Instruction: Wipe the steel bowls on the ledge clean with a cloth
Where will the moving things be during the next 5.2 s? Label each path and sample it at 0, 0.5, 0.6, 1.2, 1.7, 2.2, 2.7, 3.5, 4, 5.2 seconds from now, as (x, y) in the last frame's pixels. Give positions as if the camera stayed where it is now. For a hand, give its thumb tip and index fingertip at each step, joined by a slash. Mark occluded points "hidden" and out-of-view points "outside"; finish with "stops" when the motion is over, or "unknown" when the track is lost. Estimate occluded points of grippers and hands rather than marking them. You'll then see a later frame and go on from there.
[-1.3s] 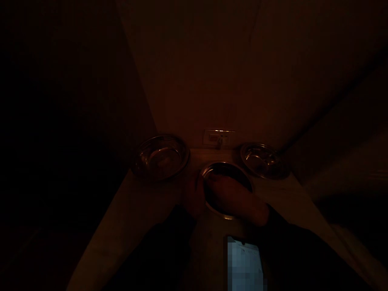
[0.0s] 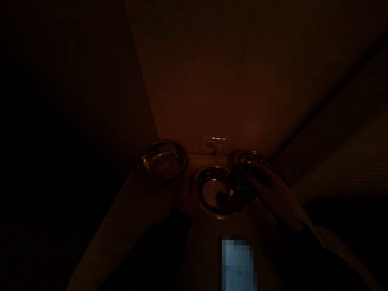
dark cloth: (242, 182) (247, 190) (249, 189) (244, 173) (242, 167) (236, 171) (243, 167) (236, 169) (235, 164) (238, 164)
deep round steel bowl: (217, 192) (220, 195) (221, 194) (231, 196) stops
left hand: (195, 178)/(198, 173) (199, 181)/(198, 175) (200, 181)/(200, 174) (241, 166)/(239, 154) (243, 176)/(238, 141) (221, 150)/(218, 150) (222, 149)/(209, 141) (236, 165)/(229, 147) (240, 165)/(232, 146) (225, 151)/(219, 146)
right hand: (245, 173)/(244, 164) (253, 178)/(251, 172) (254, 177)/(252, 172) (251, 165)/(247, 151) (241, 141)/(235, 135) (246, 165)/(238, 159) (250, 149)/(241, 149) (245, 158)/(239, 155) (245, 160)/(234, 139) (252, 163)/(237, 149)

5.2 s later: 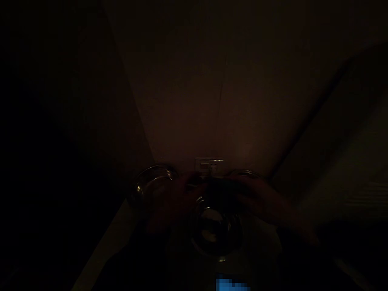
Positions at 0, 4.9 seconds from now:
dark cloth: (221, 194) (186, 222)
deep round steel bowl: (216, 229) (195, 215)
left hand: (207, 183)/(204, 175) (172, 201)/(187, 202)
right hand: (234, 193)/(220, 179) (180, 242)/(177, 227)

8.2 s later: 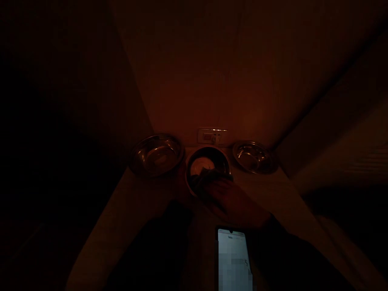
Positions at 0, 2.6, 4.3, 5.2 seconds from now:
right hand: (206, 202)/(198, 188) (204, 199)/(200, 179) (202, 200)/(197, 184) (207, 206)/(199, 189)

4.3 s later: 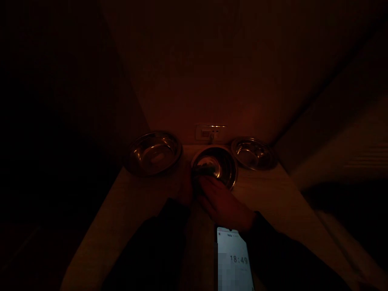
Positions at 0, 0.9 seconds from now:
right hand: (199, 198)/(193, 181) (204, 204)/(196, 186)

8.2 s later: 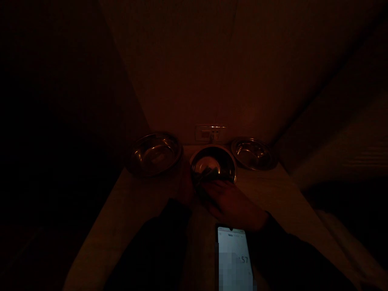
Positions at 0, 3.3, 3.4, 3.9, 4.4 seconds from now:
left hand: (187, 160)/(199, 163) (192, 164)/(203, 166) (192, 164)/(203, 166) (192, 163)/(208, 166) (191, 162)/(201, 164)

